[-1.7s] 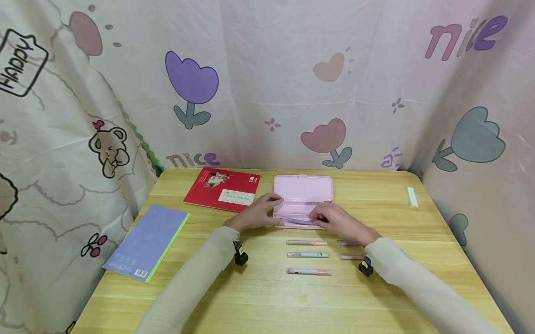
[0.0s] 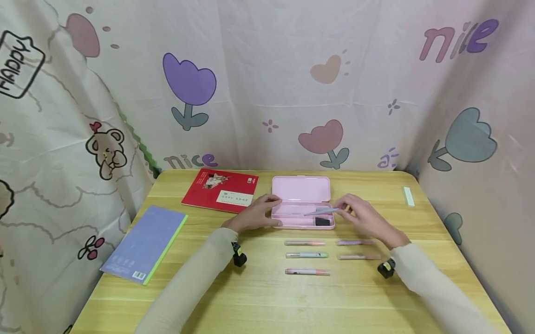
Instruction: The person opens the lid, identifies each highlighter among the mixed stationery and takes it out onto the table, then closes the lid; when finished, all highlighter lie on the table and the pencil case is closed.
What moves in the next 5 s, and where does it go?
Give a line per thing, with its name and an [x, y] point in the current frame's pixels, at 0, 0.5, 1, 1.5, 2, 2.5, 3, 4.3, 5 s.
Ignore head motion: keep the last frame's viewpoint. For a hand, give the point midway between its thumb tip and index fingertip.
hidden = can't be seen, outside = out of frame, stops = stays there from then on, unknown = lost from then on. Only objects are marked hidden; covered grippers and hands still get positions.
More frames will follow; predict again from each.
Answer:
purple highlighter: [324, 212] [356, 243] [361, 272] stops
right hand: [333, 212] [371, 247] [378, 274] [376, 278] [375, 279] [377, 272] [365, 221] [327, 193] [321, 213]

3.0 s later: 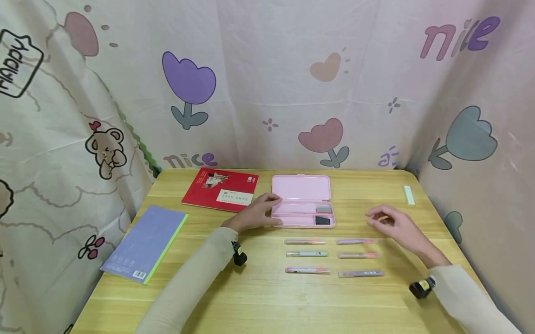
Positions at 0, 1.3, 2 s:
right hand: [365, 220] [327, 192] [321, 212]

